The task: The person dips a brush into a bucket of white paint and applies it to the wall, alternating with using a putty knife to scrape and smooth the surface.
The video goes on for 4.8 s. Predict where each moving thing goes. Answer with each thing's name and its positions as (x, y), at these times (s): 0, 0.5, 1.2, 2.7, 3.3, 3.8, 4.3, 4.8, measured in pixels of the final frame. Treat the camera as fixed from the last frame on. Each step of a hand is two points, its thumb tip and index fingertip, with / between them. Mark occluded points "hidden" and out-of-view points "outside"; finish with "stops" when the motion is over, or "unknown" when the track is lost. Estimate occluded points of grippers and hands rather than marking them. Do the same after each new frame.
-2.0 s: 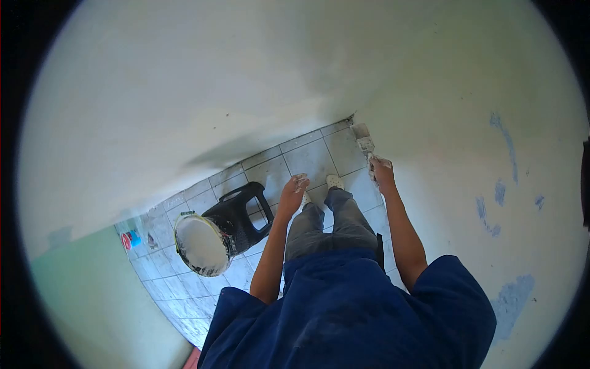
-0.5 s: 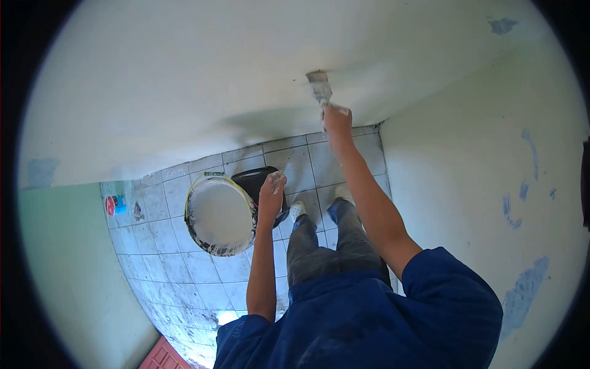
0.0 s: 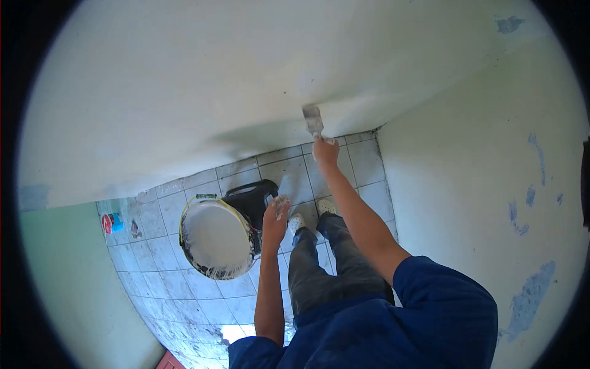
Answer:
paint-covered flat paintbrush: (315, 125) (305, 85) (277, 100) (267, 138) (224, 125) (206, 132) (233, 149) (234, 153)
left hand: (287, 203)/(284, 197) (285, 200)/(281, 193) (277, 206)/(274, 201) (252, 224)/(254, 217) (241, 229)/(242, 221) (241, 233)/(243, 227) (218, 218)/(218, 212) (202, 213)/(199, 206)
right hand: (316, 134)/(315, 140) (307, 107)/(304, 120) (278, 121)/(275, 130) (269, 145)/(271, 147) (226, 143)/(228, 149) (208, 147)/(209, 154) (235, 155)/(241, 157) (235, 158)/(238, 161)

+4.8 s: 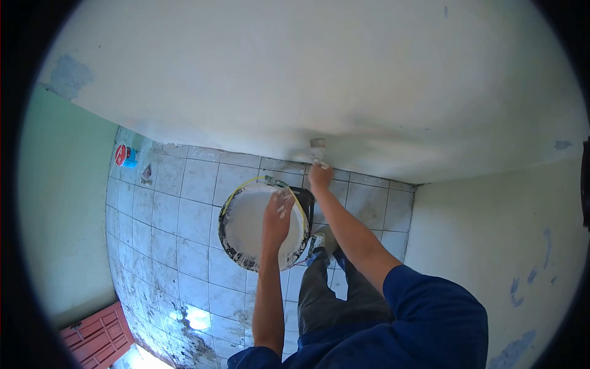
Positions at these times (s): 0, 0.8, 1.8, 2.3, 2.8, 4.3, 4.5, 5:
paint-covered flat paintbrush: (317, 154) (267, 219) (279, 237) (299, 248) (296, 251) (315, 235) (381, 226) (464, 235)
left hand: (292, 198)/(286, 190) (251, 265)/(235, 261) (263, 276)/(258, 269) (277, 269)/(272, 261) (273, 279)/(267, 270) (296, 265)/(293, 255) (339, 260)/(335, 249) (421, 244)/(416, 240)
right hand: (317, 159)/(317, 163) (280, 223)/(284, 219) (291, 242)/(298, 233) (306, 257)/(313, 252) (303, 258)/(309, 256) (324, 249)/(323, 254) (383, 244)/(377, 251) (461, 247)/(455, 252)

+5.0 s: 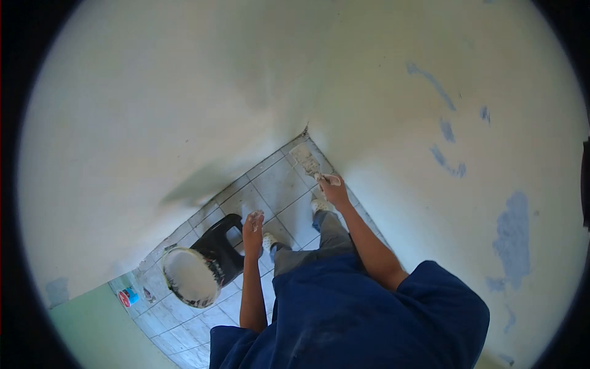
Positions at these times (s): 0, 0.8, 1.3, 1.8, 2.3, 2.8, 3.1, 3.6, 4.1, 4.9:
paint-covered flat paintbrush: (311, 166) (327, 99) (321, 93) (315, 107) (326, 75) (306, 108) (311, 78) (294, 99) (296, 124) (315, 114)
left hand: (260, 216)/(260, 213) (295, 166)/(292, 164) (295, 147)/(292, 144) (303, 155)/(299, 152) (305, 159)/(301, 156) (296, 167)/(292, 164) (296, 166)/(293, 163) (286, 167)/(283, 165) (287, 168)/(284, 166) (309, 148)/(306, 145)
right hand: (317, 179)/(318, 186) (331, 110)/(332, 117) (323, 100)/(324, 106) (316, 113)/(322, 116) (328, 86)/(327, 92) (309, 116)/(312, 121) (313, 91)/(312, 99) (298, 108)/(296, 112) (297, 127)/(301, 130) (316, 120)/(317, 124)

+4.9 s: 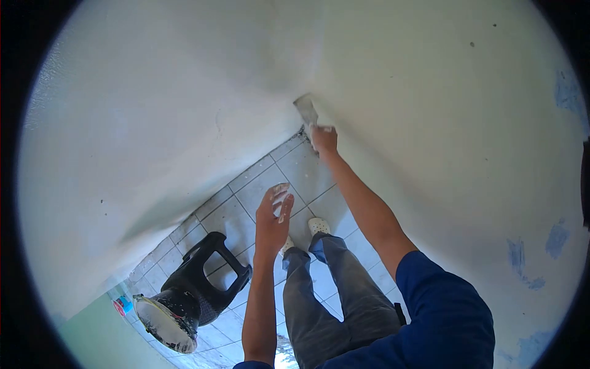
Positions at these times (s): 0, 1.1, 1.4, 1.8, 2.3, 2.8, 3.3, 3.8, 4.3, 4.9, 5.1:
paint-covered flat paintbrush: (310, 115) (302, 92) (303, 135) (290, 105) (272, 114) (274, 140) (258, 149) (222, 134) (229, 146) (262, 184) (273, 199)
left hand: (290, 199)/(286, 190) (279, 203)/(277, 196) (270, 202)/(268, 196) (266, 202)/(262, 195) (263, 207)/(258, 199) (253, 220)/(249, 213) (243, 217)/(240, 209) (240, 219)/(238, 212) (232, 231)/(230, 224) (223, 251)/(221, 244) (208, 289)/(205, 282)
right hand: (311, 125)/(313, 132) (306, 111)/(303, 123) (304, 142)/(308, 145) (294, 125)/(294, 133) (279, 132)/(279, 143) (277, 150)/(278, 154) (262, 157)/(267, 163) (229, 157)/(233, 170) (235, 163)/(239, 175) (268, 193)/(271, 196) (283, 210)/(286, 219)

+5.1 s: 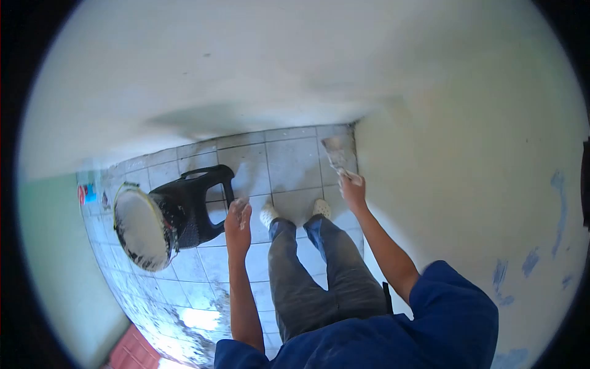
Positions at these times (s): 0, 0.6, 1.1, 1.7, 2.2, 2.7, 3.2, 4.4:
paint-covered flat paintbrush: (337, 160) (138, 226) (145, 235) (147, 225) (158, 212) (309, 153) (314, 124) (289, 97)
left hand: (249, 207)/(246, 199) (146, 274)/(142, 271) (151, 273)/(143, 272) (144, 269)/(139, 264) (167, 253)/(162, 249) (228, 201)/(226, 196) (261, 162)/(259, 156) (232, 192)/(232, 187)
right hand: (341, 173)/(338, 182) (145, 229)/(146, 219) (143, 230)/(146, 227) (152, 228)/(161, 233) (166, 218)/(173, 217) (312, 164)/(308, 172) (316, 131)/(317, 135) (287, 117)/(283, 127)

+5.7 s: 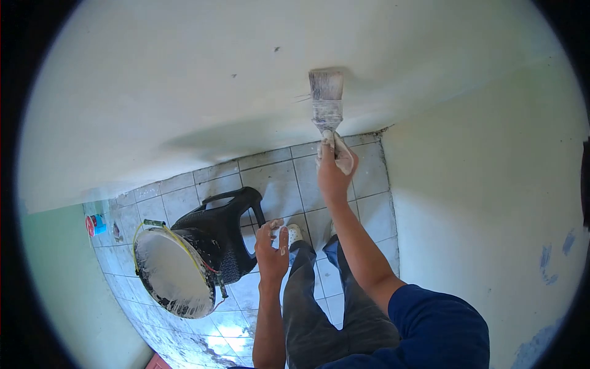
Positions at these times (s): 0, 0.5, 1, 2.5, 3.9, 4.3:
paint-covered flat paintbrush: (327, 113) (315, 119) (299, 143) (264, 121) (413, 195) (378, 234)
left hand: (283, 229)/(279, 223) (283, 199)/(276, 188) (277, 222)/(271, 212) (259, 234)/(252, 225) (249, 297)/(236, 286) outside/(204, 365)
right hand: (326, 137)/(317, 145) (315, 142)/(311, 150) (300, 154)/(302, 158) (265, 146)/(262, 157) (415, 210)/(414, 224) (397, 256)/(402, 263)

